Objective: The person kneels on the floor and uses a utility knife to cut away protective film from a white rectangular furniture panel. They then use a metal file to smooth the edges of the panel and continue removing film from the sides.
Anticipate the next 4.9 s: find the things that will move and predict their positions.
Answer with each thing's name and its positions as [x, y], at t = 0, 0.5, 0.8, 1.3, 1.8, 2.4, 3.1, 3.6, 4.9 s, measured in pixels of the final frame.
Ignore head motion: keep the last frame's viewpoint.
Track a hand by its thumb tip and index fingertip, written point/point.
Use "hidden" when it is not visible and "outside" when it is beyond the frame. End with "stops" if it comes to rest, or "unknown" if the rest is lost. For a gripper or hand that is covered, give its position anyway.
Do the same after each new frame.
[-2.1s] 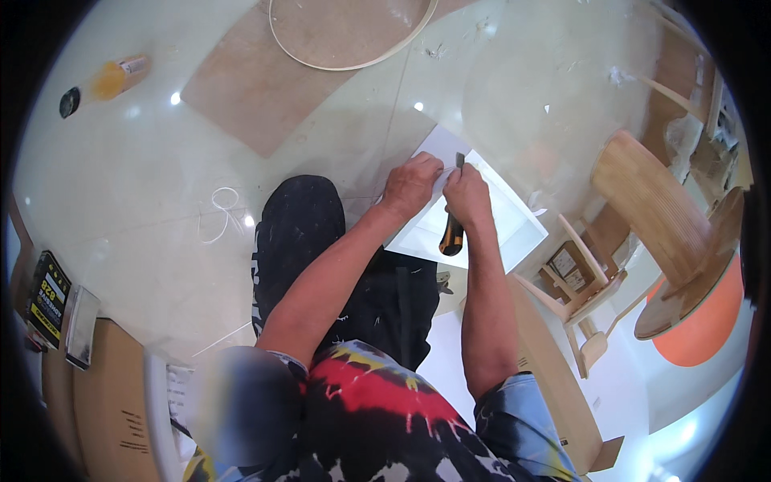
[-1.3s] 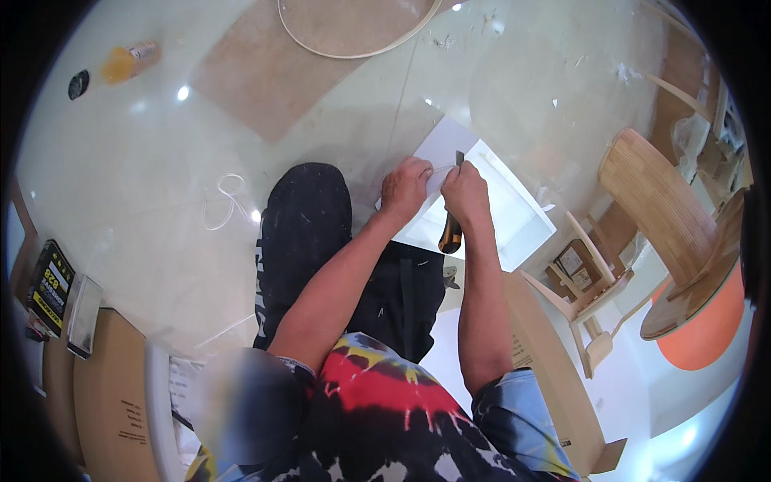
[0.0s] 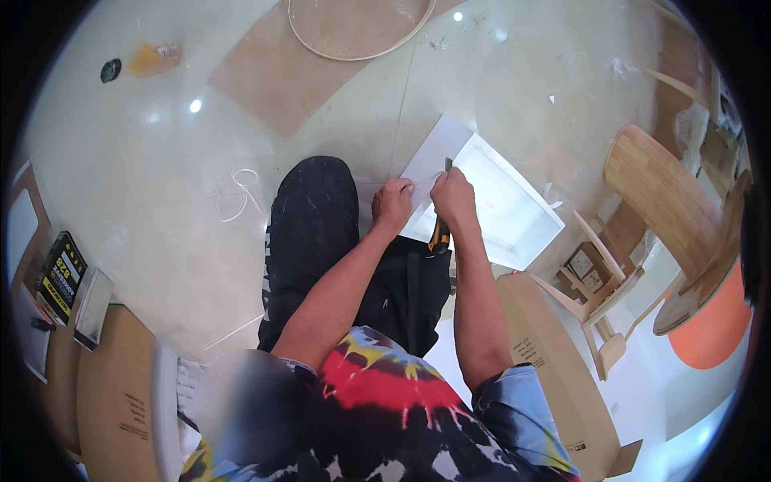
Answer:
black and yellow utility knife: [442, 211] [436, 220] [433, 218] [428, 225] [415, 238] [454, 215] [456, 213] [447, 218] [446, 226]
thin white strip of edge film: [422, 182] [411, 193] [409, 194] [398, 206] [395, 218] [435, 182] [442, 173] [433, 186] [428, 192]
left hand: [410, 187]/[410, 185] [402, 197]/[402, 194] [398, 200]/[398, 197] [386, 208]/[386, 205] [377, 208]/[380, 206] [427, 156]/[422, 148] [431, 176]/[432, 172] [424, 188]/[426, 185] [414, 193]/[418, 195]
right hand: [441, 176]/[446, 181] [437, 186]/[441, 193] [432, 189]/[437, 193] [431, 194]/[434, 202] [405, 220]/[426, 210] [462, 189]/[460, 182] [455, 182]/[459, 189] [446, 190]/[451, 197] [442, 199]/[447, 203]

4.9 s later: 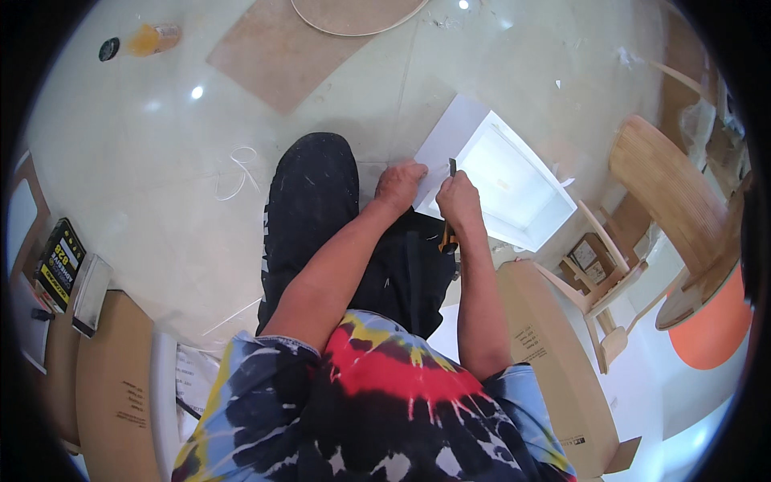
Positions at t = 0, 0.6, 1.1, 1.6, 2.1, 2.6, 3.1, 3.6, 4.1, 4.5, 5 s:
black and yellow utility knife: [451, 208] [441, 211] [439, 214] [434, 216] [433, 222] [428, 226] [427, 229] [425, 237] [422, 246] [420, 242] [437, 206]
thin white strip of edge film: [434, 172] [428, 179] [422, 188] [416, 191] [415, 200] [413, 204] [410, 205] [406, 210] [403, 215] [397, 212] [413, 196]
left hand: [419, 174]/[423, 176] [412, 184]/[414, 185] [402, 194]/[406, 195] [398, 199]/[399, 201] [392, 205]/[394, 207] [392, 212]/[391, 215] [391, 219]/[389, 221] [386, 222]/[385, 224] [384, 225]/[382, 225] [378, 224]/[376, 222] [401, 188]/[408, 192]
right hand: [448, 180]/[452, 185] [441, 184]/[446, 188] [436, 187]/[440, 191] [433, 189]/[437, 196] [431, 196]/[435, 202] [427, 203]/[432, 207] [426, 207]/[430, 211] [422, 214]/[427, 218] [418, 221]/[424, 226] [422, 220]/[426, 224] [428, 191]/[446, 194]

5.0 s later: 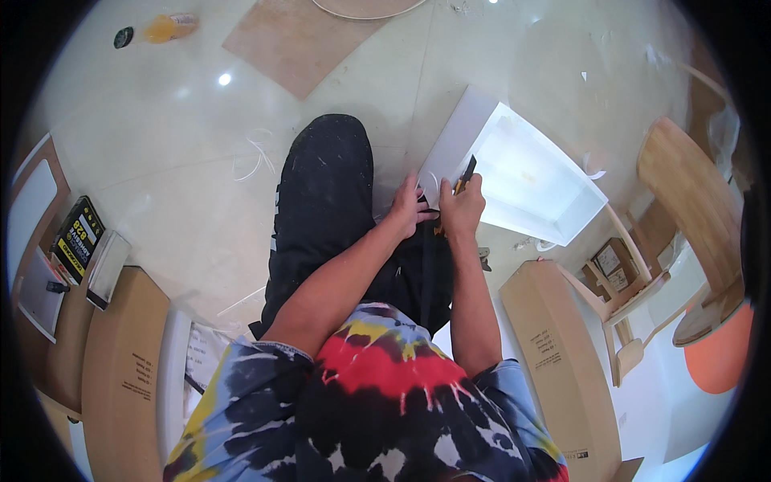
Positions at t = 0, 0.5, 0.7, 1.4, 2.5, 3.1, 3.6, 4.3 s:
white rectangular drawer box: [516, 170] [516, 170] [516, 170] [516, 170] [516, 170] [516, 170] [516, 170] [569, 194]
black and yellow utility knife: [455, 195] [471, 222] [450, 226] [441, 225] [438, 226] [438, 226] [427, 244] [455, 287]
thin white strip of edge film: [432, 184] [443, 185] [436, 189] [435, 192] [435, 194] [435, 194] [409, 198] [400, 174]
left hand: [420, 176]/[428, 180] [440, 162]/[427, 172] [450, 171]/[442, 184] [433, 182]/[433, 190] [429, 181]/[431, 185] [427, 183]/[427, 187] [407, 183]/[401, 191] [420, 183]/[410, 186]
right hand: [446, 179]/[465, 184] [473, 198]/[470, 200] [450, 203]/[454, 209] [440, 199]/[446, 205] [438, 201]/[442, 208] [436, 201]/[442, 207] [425, 226]/[430, 231] [443, 283]/[444, 283]

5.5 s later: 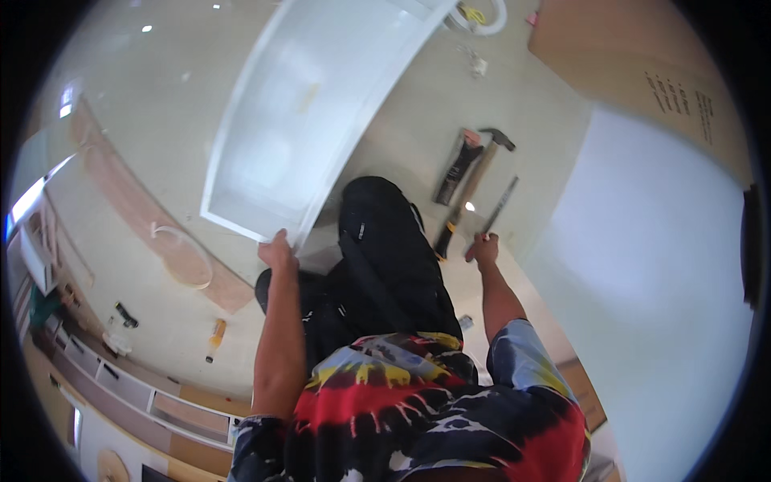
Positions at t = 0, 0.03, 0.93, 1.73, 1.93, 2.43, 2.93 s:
white rectangular drawer box: [307, 106] [318, 104] [106, 315] outside outside outside [175, 481]
long metal file: [496, 213] [505, 217] [482, 185] [296, 308] [272, 349] [221, 358] [222, 365]
right hand: [482, 233]/[497, 233] [477, 235]/[491, 233] [473, 221]/[465, 220] [375, 350]/[361, 322] [351, 380]/[344, 355] [300, 377]/[304, 363] [288, 380]/[306, 369]

